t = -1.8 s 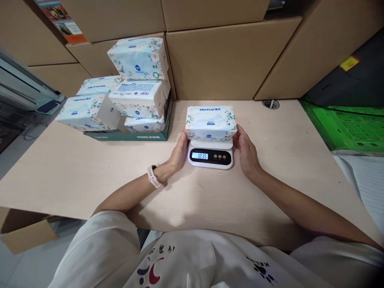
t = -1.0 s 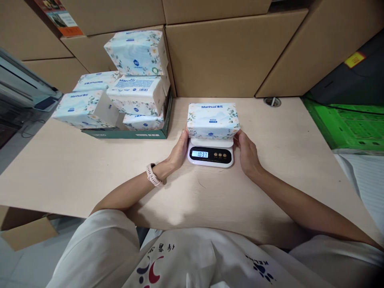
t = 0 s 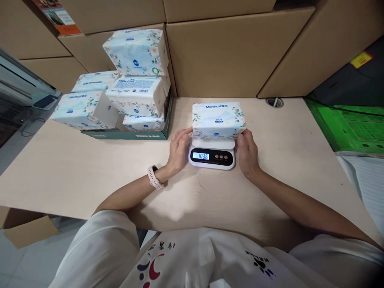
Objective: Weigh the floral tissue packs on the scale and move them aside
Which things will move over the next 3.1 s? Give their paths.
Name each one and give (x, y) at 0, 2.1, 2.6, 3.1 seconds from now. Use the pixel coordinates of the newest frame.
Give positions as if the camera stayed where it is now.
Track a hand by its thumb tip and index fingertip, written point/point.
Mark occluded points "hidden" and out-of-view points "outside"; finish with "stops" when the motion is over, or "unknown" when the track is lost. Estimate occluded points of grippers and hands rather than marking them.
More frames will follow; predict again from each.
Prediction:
floral tissue pack: (218, 119) (309, 108) stops
floral tissue pack: (137, 94) (204, 99) (214, 122) (218, 121)
right hand: (238, 135)/(232, 127) (235, 92)/(224, 99) (253, 126)/(241, 127) (251, 127)/(238, 128)

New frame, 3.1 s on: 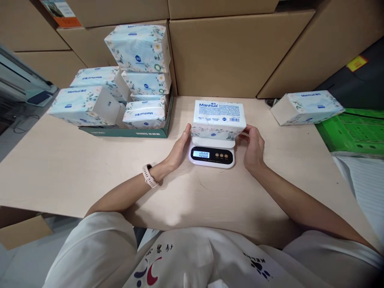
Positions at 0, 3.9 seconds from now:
floral tissue pack: (145, 113) (163, 88)
right hand: (252, 126)/(238, 127) (193, 98)/(188, 72)

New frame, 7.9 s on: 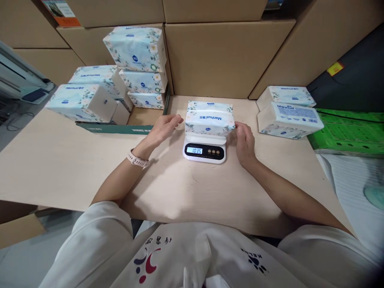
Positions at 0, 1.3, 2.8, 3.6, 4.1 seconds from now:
floral tissue pack: (136, 49) (136, 49) (142, 29) (208, 120) (208, 120)
right hand: (240, 124)/(229, 125) (324, 95)/(362, 67) (174, 30)/(168, 29) (231, 133)/(229, 128) (245, 127)/(234, 128)

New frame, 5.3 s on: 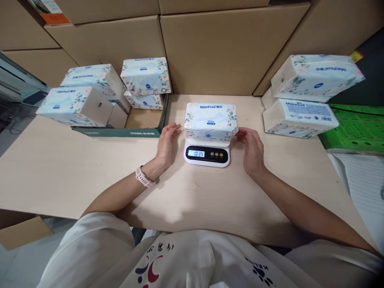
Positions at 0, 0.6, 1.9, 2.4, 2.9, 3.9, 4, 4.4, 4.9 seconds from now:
floral tissue pack: (211, 122) (211, 122) (211, 122) (328, 86) (328, 97) stops
floral tissue pack: (146, 75) (146, 75) (146, 75) (146, 75) (146, 75) (162, 74) (181, 80) (213, 113) (213, 113)
right hand: (249, 129)/(238, 130) (249, 129)/(237, 130) (241, 134)/(235, 122) (358, 112)/(358, 88) (351, 113)/(370, 103) (182, 45)/(172, 59) (210, 61)/(195, 67) (236, 119)/(232, 104) (251, 121)/(240, 117)

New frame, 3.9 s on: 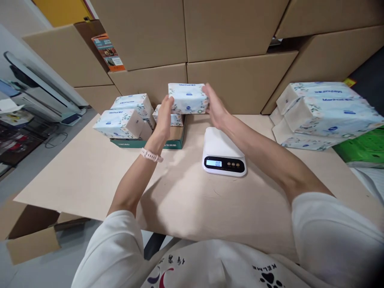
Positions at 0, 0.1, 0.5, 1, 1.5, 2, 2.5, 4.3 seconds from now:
floral tissue pack: (188, 98) (205, 102) (230, 127) stops
right hand: (206, 79)/(194, 88) (229, 89)/(214, 93) (252, 131)/(245, 120) (265, 134)/(253, 132) (264, 134)/(250, 133) (263, 134)/(249, 134) (262, 134)/(248, 134) (251, 131)/(243, 125)

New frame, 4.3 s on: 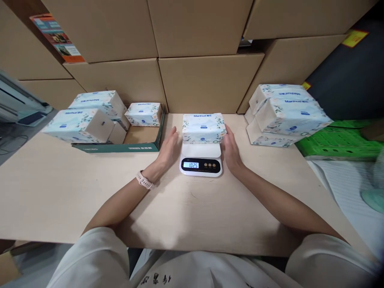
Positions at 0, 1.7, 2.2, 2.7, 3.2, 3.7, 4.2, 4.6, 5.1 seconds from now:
floral tissue pack: (144, 114) hidden (144, 116) (148, 89) (203, 135) stops
right hand: (224, 132)/(219, 126) (144, 92)/(149, 101) (146, 102)/(155, 107) unknown

